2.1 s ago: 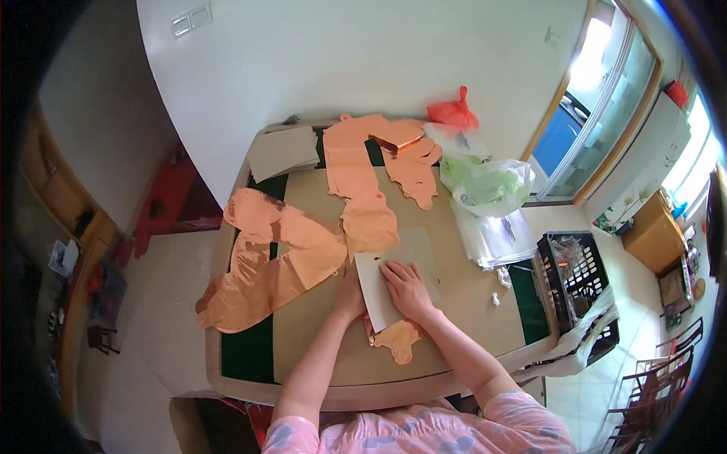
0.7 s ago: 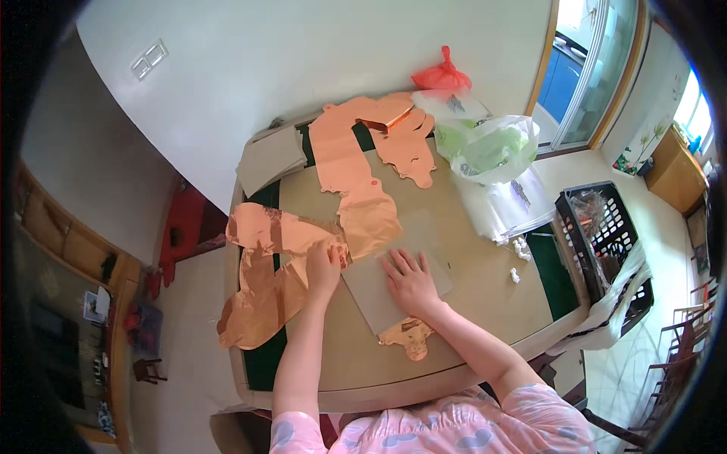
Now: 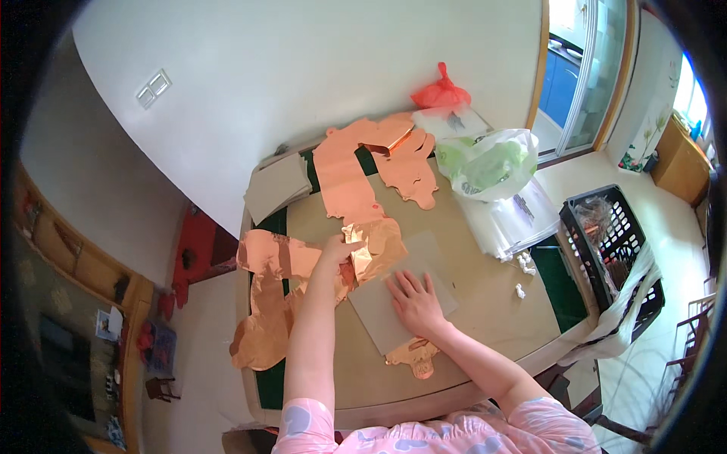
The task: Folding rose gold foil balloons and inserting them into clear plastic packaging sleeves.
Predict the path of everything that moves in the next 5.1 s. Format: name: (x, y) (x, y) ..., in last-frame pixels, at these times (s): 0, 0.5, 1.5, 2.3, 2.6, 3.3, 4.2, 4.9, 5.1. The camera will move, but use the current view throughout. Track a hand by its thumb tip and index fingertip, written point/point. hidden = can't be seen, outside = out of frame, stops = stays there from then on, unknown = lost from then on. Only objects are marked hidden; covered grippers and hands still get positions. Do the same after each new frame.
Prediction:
rose gold foil balloon: (375, 252) (376, 250) (381, 245) (407, 301) (410, 302) (410, 315) stops
left hand: (361, 240)/(355, 243) (364, 253)/(360, 246) (371, 251)/(368, 246) (379, 294)/(385, 281) (380, 294)/(385, 282) (369, 301)/(365, 290) (402, 295)/(378, 272) stops

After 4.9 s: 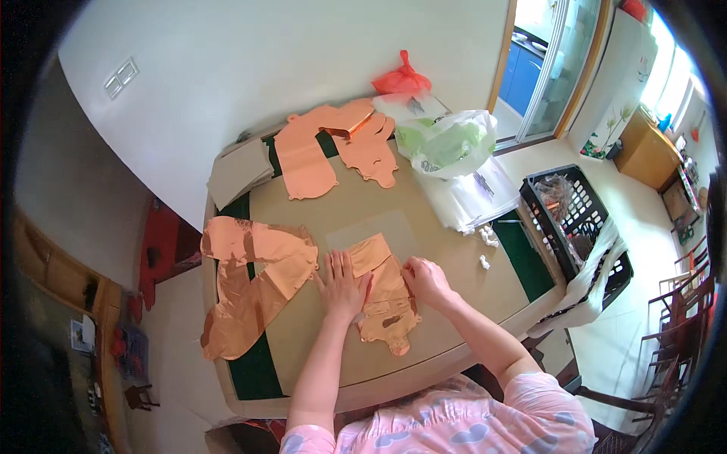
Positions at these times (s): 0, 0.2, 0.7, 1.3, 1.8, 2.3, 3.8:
right hand: (403, 271)/(406, 271) (410, 271)/(414, 271) (401, 267)/(401, 260) (393, 289)/(389, 278) (395, 295)/(389, 281) (399, 277)/(399, 263) (391, 326)/(385, 310)

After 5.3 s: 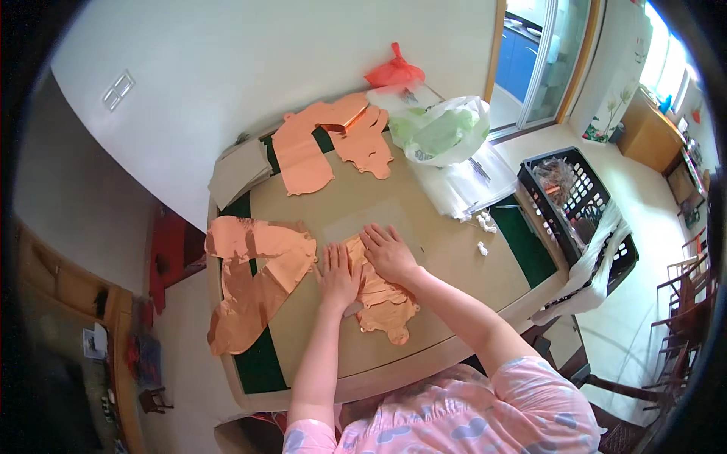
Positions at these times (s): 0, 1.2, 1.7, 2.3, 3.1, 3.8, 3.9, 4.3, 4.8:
rose gold foil balloon: (378, 291) (384, 285) (386, 282) (386, 283) (369, 257) (370, 255) (373, 256) (364, 260) (363, 257)
grey cardboard sheet: (373, 280) (373, 280) (391, 266) (466, 280) (397, 310) stops
left hand: (362, 265)/(339, 245) (369, 258)/(352, 236) (371, 257)/(354, 237) (371, 257)/(356, 237) (339, 249)/(337, 237) (365, 263)/(364, 260) (353, 240)/(350, 241) (341, 218)/(337, 236) (354, 282)/(354, 277)
right hand: (368, 253)/(364, 233) (422, 292)/(415, 275) (414, 259)/(423, 252) (514, 277)/(516, 267) (392, 315)/(381, 292) (388, 320)/(381, 297) stops

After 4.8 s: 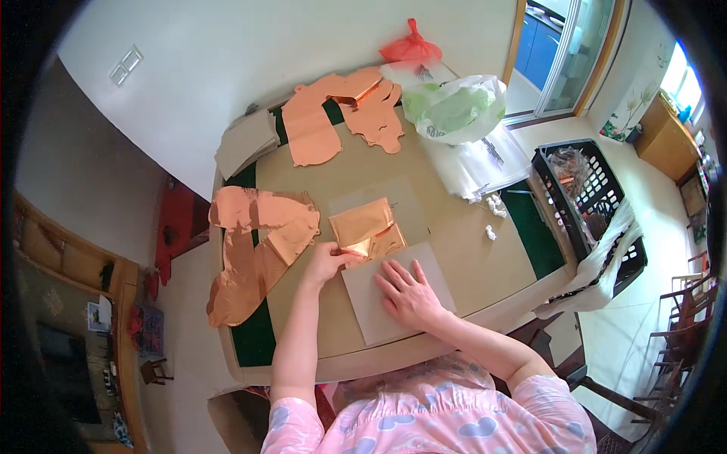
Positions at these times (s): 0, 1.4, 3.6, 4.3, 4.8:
rose gold foil balloon: (367, 233) (385, 277) (388, 291) (387, 280) (390, 274)
left hand: (356, 258)/(357, 252) (358, 285)/(363, 278) (392, 296)/(370, 268) (377, 294)/(354, 268) (377, 287)/(354, 261)
right hand: (386, 300)/(380, 276) (419, 239)/(403, 240) (388, 284)/(387, 257) (410, 295)/(404, 274) (447, 294)/(446, 279)

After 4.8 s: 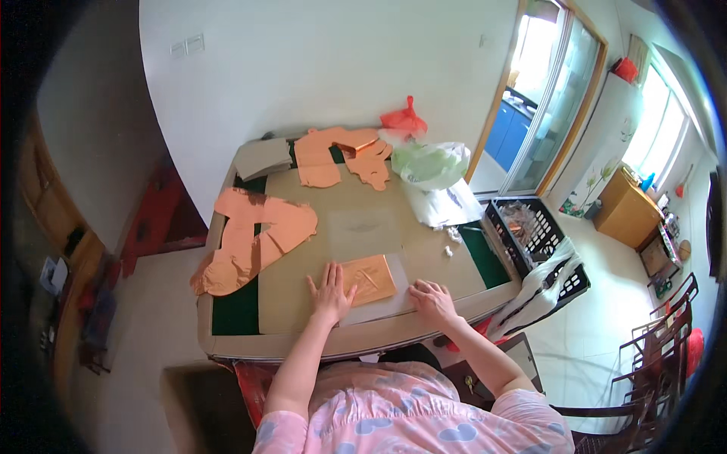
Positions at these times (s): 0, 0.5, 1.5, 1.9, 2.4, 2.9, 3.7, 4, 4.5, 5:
rose gold foil balloon: (367, 280) (369, 278) (366, 277) (356, 278) (367, 288) (371, 300) (370, 295) stops
grey cardboard sheet: (373, 293) (379, 288) (376, 292) (385, 288) (389, 294) (369, 285) stops
left hand: (356, 287)/(339, 264) (356, 287)/(339, 265) (349, 271)/(344, 270) (334, 274)/(335, 273) (342, 280)/(345, 279) (336, 301)/(327, 283) (341, 275)/(341, 266) (357, 285)/(353, 273) (372, 304)/(357, 275) (370, 305)/(356, 274)
right hand: (414, 298)/(413, 287) (390, 259)/(396, 263) (390, 263)/(390, 263) (410, 263)/(409, 264) (412, 273)/(411, 271) (384, 289)/(381, 273) (376, 284)/(370, 269) (376, 284)/(371, 269) (394, 287)/(390, 266) (383, 291)/(378, 272)

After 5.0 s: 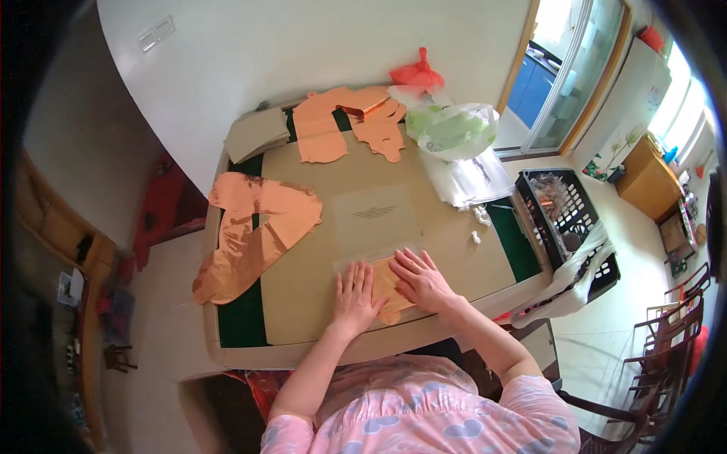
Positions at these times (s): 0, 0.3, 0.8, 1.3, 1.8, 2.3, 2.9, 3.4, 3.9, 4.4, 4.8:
rose gold foil balloon: (385, 287) (384, 288) (382, 288) (383, 287) (384, 283) (380, 281) (379, 281) (373, 276) stops
left hand: (384, 299)/(368, 265) (377, 297)/(367, 264) (388, 299)/(373, 263) (390, 317)/(386, 276) (388, 311)/(385, 274) (368, 283)/(373, 267) (369, 282)/(372, 267) (361, 284)/(367, 270) (356, 274)/(360, 272) (358, 270)/(364, 267) (364, 274)/(370, 269)
right hand: (399, 286)/(393, 263) (395, 285)/(389, 263) (393, 285)/(387, 263) (395, 286)/(387, 263) (425, 316)/(408, 300) (420, 316)/(396, 312) (410, 327)/(392, 322) (396, 300)/(379, 284) (385, 298)/(375, 281) (378, 302)/(371, 280) (383, 293)/(382, 272)

